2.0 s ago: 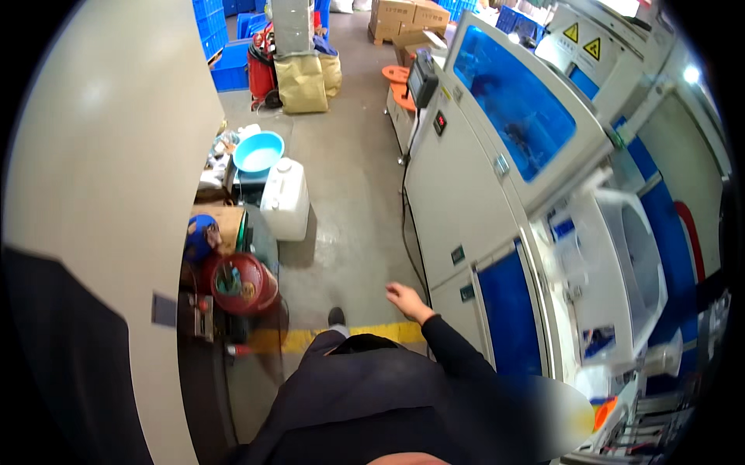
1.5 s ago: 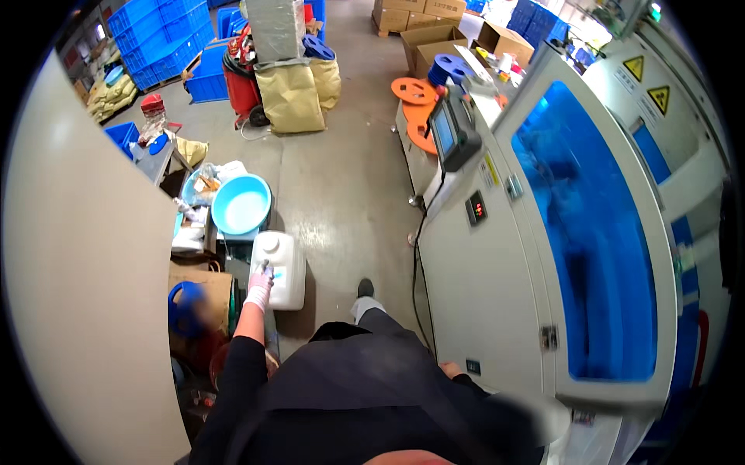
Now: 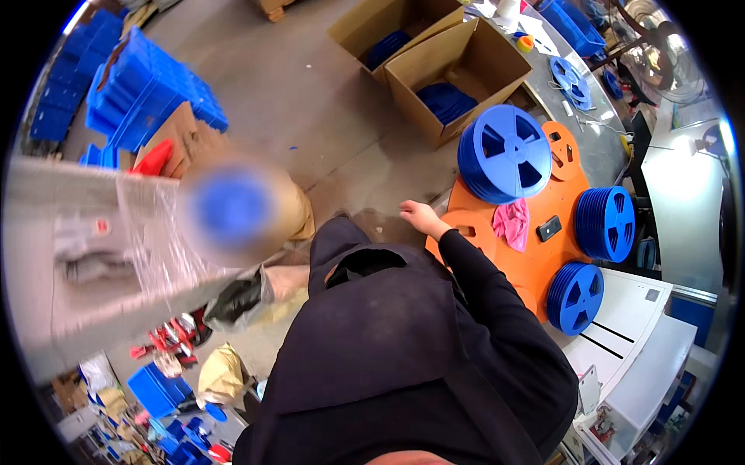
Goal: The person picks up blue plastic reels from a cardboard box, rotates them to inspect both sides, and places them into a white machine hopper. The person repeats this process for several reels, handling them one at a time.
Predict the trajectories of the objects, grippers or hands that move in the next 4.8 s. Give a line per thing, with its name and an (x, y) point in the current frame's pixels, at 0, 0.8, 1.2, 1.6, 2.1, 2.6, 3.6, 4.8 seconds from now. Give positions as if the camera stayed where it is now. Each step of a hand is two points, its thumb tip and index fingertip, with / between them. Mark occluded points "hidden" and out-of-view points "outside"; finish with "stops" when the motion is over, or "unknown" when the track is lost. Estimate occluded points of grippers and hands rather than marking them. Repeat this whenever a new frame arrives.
stack of blue plastic reels: (446, 102) (446, 102) (446, 108) (446, 111) (448, 84) (451, 55) outside outside
left hand: (302, 317)/(300, 315) (337, 53)/(336, 55) (432, 115)/(426, 117) (427, 127)/(423, 115) (445, 87)/(442, 90) (460, 64)/(455, 70) outside outside
right hand: (402, 214)/(402, 206) (433, 114)/(433, 117) (438, 140)/(442, 154) (431, 126)/(439, 135) (430, 92)/(442, 98) (441, 69)/(460, 80) (431, 9)/(439, 18) outside/(428, 5)

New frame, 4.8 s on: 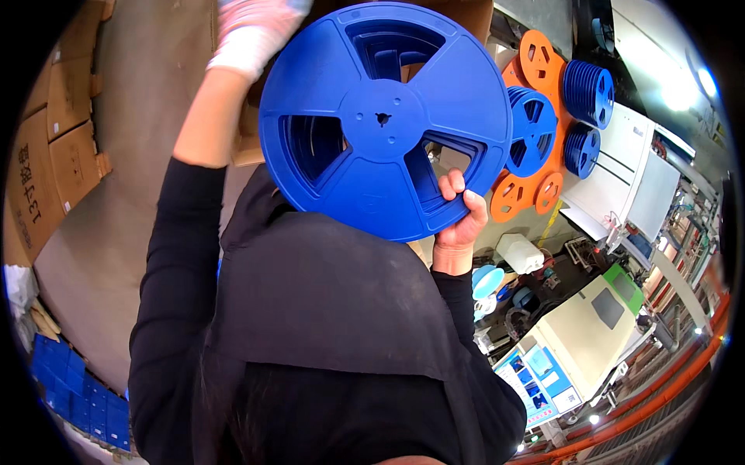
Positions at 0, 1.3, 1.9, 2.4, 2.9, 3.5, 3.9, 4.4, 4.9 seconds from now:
stack of blue plastic reels: (385, 121) (395, 111) (403, 110) (419, 111) (419, 113) (457, 99) (401, 127) (387, 109) (394, 118)
blue plastic reel: hidden (228, 95) (230, 99) (190, 105) (168, 114) (296, 100) (359, 107) (380, 106) (390, 116)
left hand: outside (201, 134)/(256, 107) (213, 134)/(267, 99) (162, 157)/(213, 104) (141, 165)/(185, 101) (245, 128)/(327, 118) (301, 104)/(332, 102) (393, 156)/(398, 98) (403, 171)/(434, 134)
right hand: (470, 194)/(463, 163) (460, 146)/(459, 127) (482, 154)/(480, 137) (498, 183)/(494, 152) (499, 187)/(497, 158) (492, 149)/(476, 109) (462, 168)/(453, 143) (466, 183)/(461, 149) (476, 192)/(470, 162)

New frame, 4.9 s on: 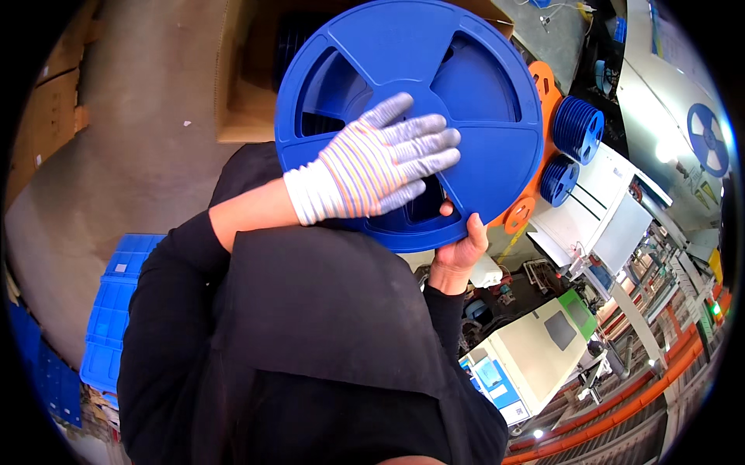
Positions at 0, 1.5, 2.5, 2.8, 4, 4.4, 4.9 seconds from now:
stack of blue plastic reels: (413, 126) (412, 111) (421, 138) (412, 132) (437, 152) (432, 141) (428, 141)
blue plastic reel: (407, 122) (398, 107) (259, 45) hidden hidden hidden hidden
blue plastic reel: hidden hidden hidden hidden (307, 64) (299, 65) (268, 65)
left hand: (413, 182)/(454, 152) (267, 34)/(295, 43) (257, 60)/(251, 45) (249, 63)/(243, 45) (257, 92)/(328, 81) (256, 93)/(337, 93) (237, 89)/(304, 83)
right hand: (475, 213)/(472, 182) (473, 198)/(468, 171) (473, 192)/(474, 177) (481, 210)/(484, 187) (475, 193)/(475, 174) (481, 190)/(485, 173) (484, 185)/(485, 170)

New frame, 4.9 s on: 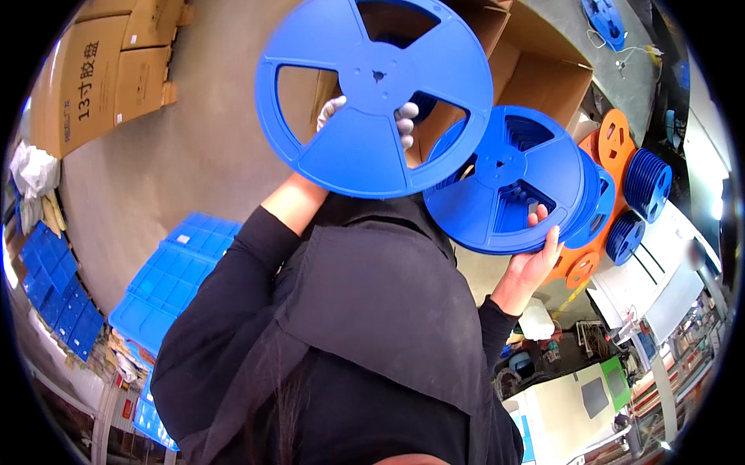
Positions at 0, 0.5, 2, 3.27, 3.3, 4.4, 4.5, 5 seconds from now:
stack of blue plastic reels: (510, 178) (508, 178) (544, 178) (521, 179) (520, 181) stops
blue plastic reel: (375, 81) (354, 69) hidden hidden hidden hidden hidden hidden
blue plastic reel: hidden hidden (489, 140) (371, 75) (368, 75) (353, 70) (353, 72) hidden
left hand: (345, 98)/(406, 104) (355, 84)/(356, 83) (466, 158)/(457, 107) (333, 98)/(405, 103) (329, 98)/(402, 102) (355, 74)/(355, 69) (355, 72)/(356, 69) (332, 77)/(331, 81)
right hand: (556, 227)/(559, 212) (554, 234)/(558, 218) (540, 238)/(542, 203) (555, 226)/(558, 207) (555, 227)/(558, 208) (548, 240)/(553, 220) (548, 239)/(552, 221) (547, 259)/(550, 236)

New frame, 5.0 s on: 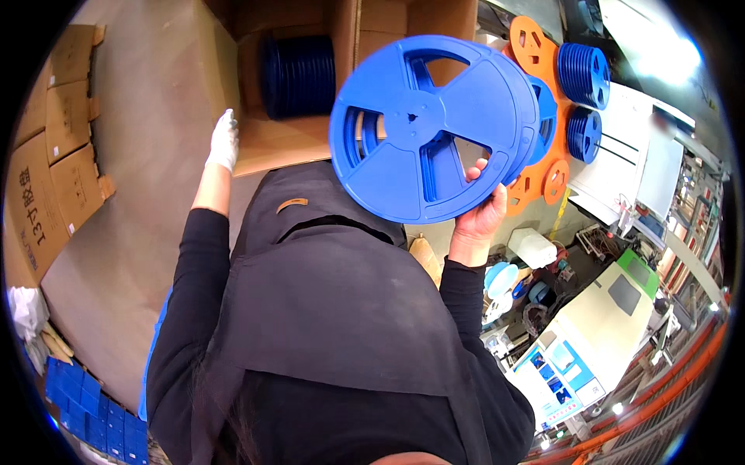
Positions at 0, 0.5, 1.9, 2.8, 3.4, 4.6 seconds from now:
stack of blue plastic reels: (431, 126) (420, 115) (400, 90) (437, 121) (439, 130) (392, 118)
left hand: (229, 109)/(231, 112) (231, 97)/(225, 82) (265, 90)/(259, 65) (241, 121)/(294, 95) (232, 108)/(287, 89) (348, 123)/(367, 83)
right hand: (497, 184)/(491, 161) (514, 197)/(503, 174) (504, 143)/(488, 115) (489, 133)/(485, 114) (488, 144)/(493, 125) (507, 168)/(485, 133)

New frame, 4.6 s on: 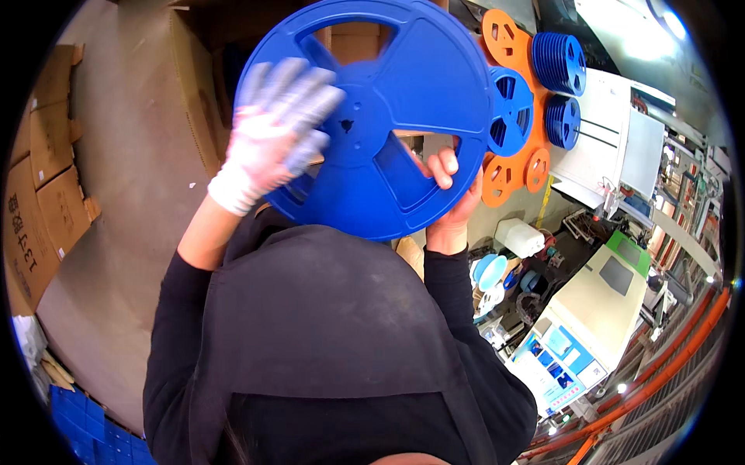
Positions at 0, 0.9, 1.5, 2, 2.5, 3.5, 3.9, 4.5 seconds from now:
stack of blue plastic reels: (363, 120) (336, 129) (355, 122) (379, 95) (362, 99) (427, 125) (426, 109) (407, 91)
blue plastic reel: hidden hidden hidden hidden hidden (216, 109) (220, 110) (159, 125)
left hand: (318, 128)/(334, 86) (332, 142)/(363, 111) (251, 149)/(246, 108) (228, 133)/(216, 104) (329, 121)/(302, 76) (197, 150)/(261, 103) (195, 139)/(264, 105) (136, 175)/(187, 115)
right hand: (483, 159)/(458, 126) (458, 159)/(420, 131) (469, 156)/(442, 127) (499, 137)/(474, 102) (488, 144)/(443, 118) (478, 142)/(465, 127) (504, 145)/(475, 128) (494, 156)/(477, 141)

